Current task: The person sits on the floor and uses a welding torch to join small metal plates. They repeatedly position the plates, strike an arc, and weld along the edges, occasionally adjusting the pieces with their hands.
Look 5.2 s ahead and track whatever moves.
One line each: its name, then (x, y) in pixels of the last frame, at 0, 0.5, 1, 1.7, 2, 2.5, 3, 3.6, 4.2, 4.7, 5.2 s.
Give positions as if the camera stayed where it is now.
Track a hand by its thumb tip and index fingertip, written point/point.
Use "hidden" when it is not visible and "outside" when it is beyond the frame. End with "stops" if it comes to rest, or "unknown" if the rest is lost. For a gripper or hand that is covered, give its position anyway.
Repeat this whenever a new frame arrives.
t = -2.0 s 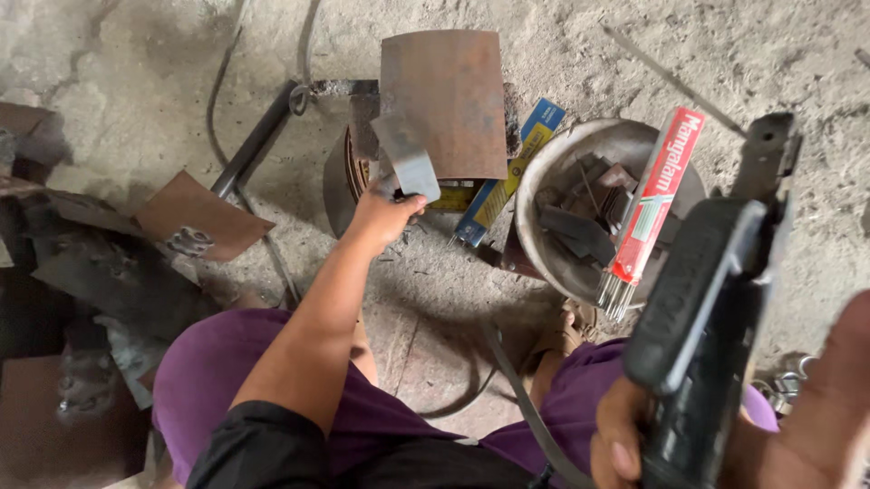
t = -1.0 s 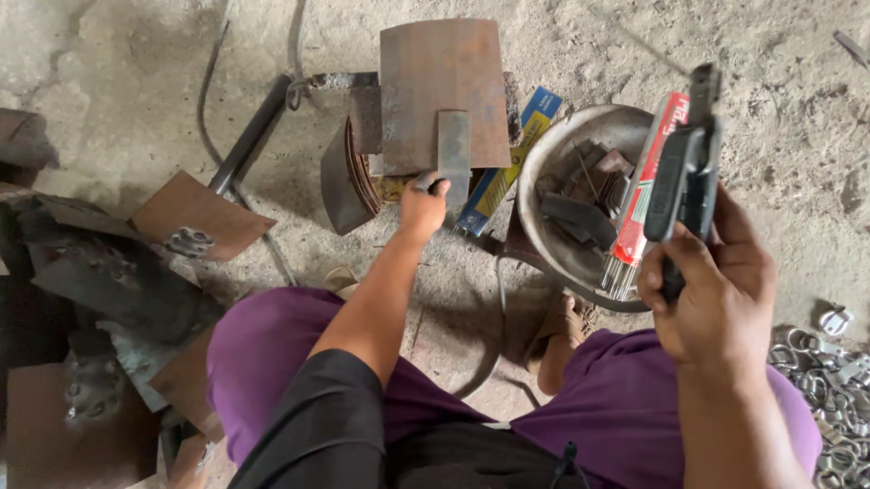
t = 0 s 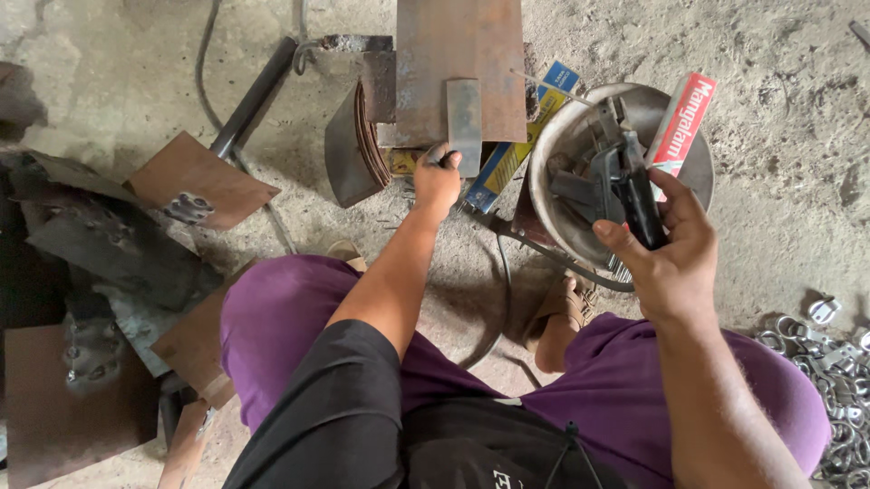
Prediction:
black welding electrode holder with rod: (628, 174) (620, 173) (615, 172) (610, 168) (605, 166) (566, 169) (571, 167) (571, 164) stops
right hand: (602, 223)/(645, 176) (588, 228)/(641, 175) (584, 224)/(637, 172) (578, 216)/(629, 167) (577, 216)/(628, 165) (537, 223)/(589, 166) (548, 215)/(590, 167) (546, 201)/(589, 165) (538, 203)/(587, 167) (538, 204)/(585, 166) (541, 204)/(576, 163)

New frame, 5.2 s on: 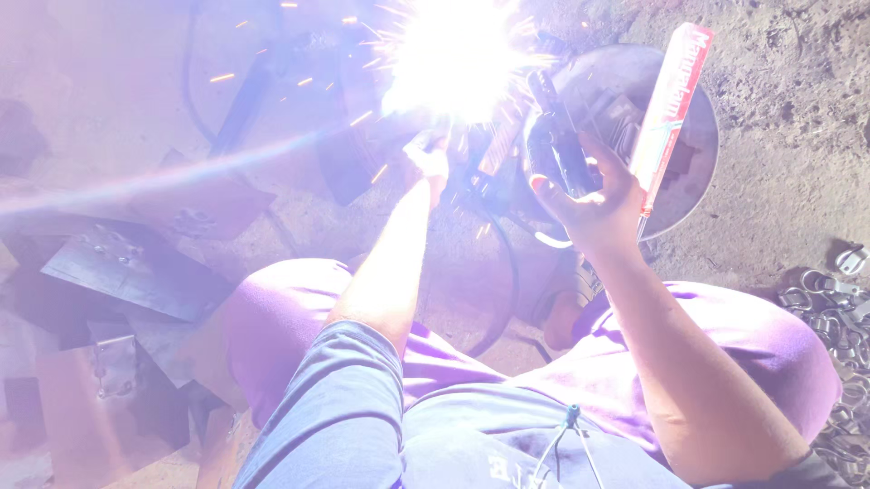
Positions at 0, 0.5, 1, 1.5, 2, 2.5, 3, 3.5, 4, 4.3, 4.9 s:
black welding electrode holder with rod: (556, 137) (558, 137) (556, 138) (556, 139) (556, 140) (562, 135) (547, 144) (594, 120) (560, 134) (525, 151) (440, 217)
small dark metal piece: hidden hidden hidden hidden hidden (420, 144) (420, 142) (422, 142) (399, 155) stops
left hand: (442, 144)/(440, 138) (447, 138)/(439, 139) (444, 138)/(423, 142) (440, 137)/(425, 144) (445, 136)/(435, 133) (447, 134)/(438, 134) (445, 134)/(434, 131) (446, 136)/(443, 138) (453, 143)/(383, 132) (458, 143)/(380, 127) (458, 152)/(396, 139)
right hand: (536, 182)/(569, 135) (534, 180)/(577, 137) (533, 181)/(571, 136) (533, 181)/(569, 139) (534, 180)/(574, 140) (553, 170)/(575, 140) (527, 194)/(571, 139) (577, 158)/(594, 121) (557, 181)/(586, 115) (526, 199)/(551, 134) (457, 259)/(453, 209)

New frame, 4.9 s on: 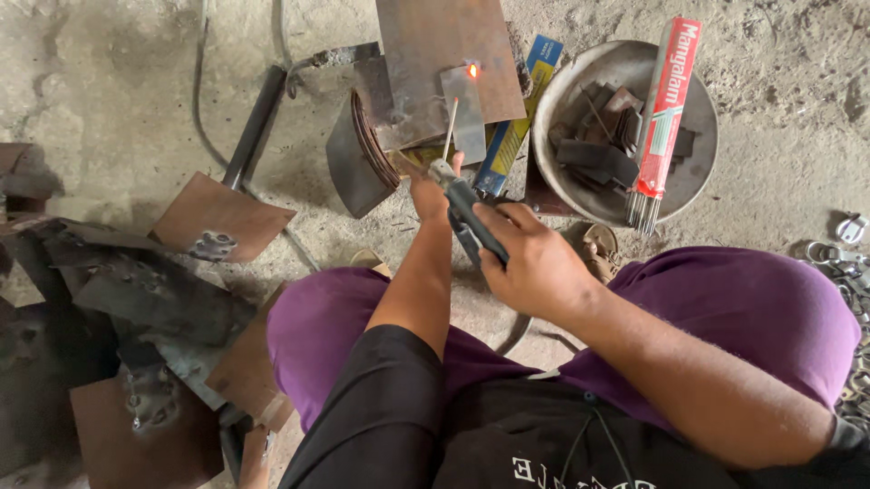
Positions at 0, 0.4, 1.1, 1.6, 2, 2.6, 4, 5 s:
black welding electrode holder with rod: (466, 213) (440, 226) (444, 220) (445, 214) (444, 213) (447, 212) (429, 200) (451, 165)
small dark metal piece: (409, 166) (419, 191) hidden hidden hidden hidden hidden (440, 179)
left hand: (463, 159)/(402, 152) (487, 202)/(440, 170) (495, 212)/(459, 178) (495, 208)/(463, 177) (492, 211)/(463, 184) (491, 217)/(467, 194) (496, 190)/(481, 179) (497, 199)/(488, 197)
right hand: (486, 253)/(478, 204) (460, 272)/(452, 222) (458, 260)/(453, 212) (464, 260)/(457, 210) (460, 259)/(457, 211) (462, 256)/(457, 209) (454, 248)/(443, 207) (467, 201)/(462, 166)

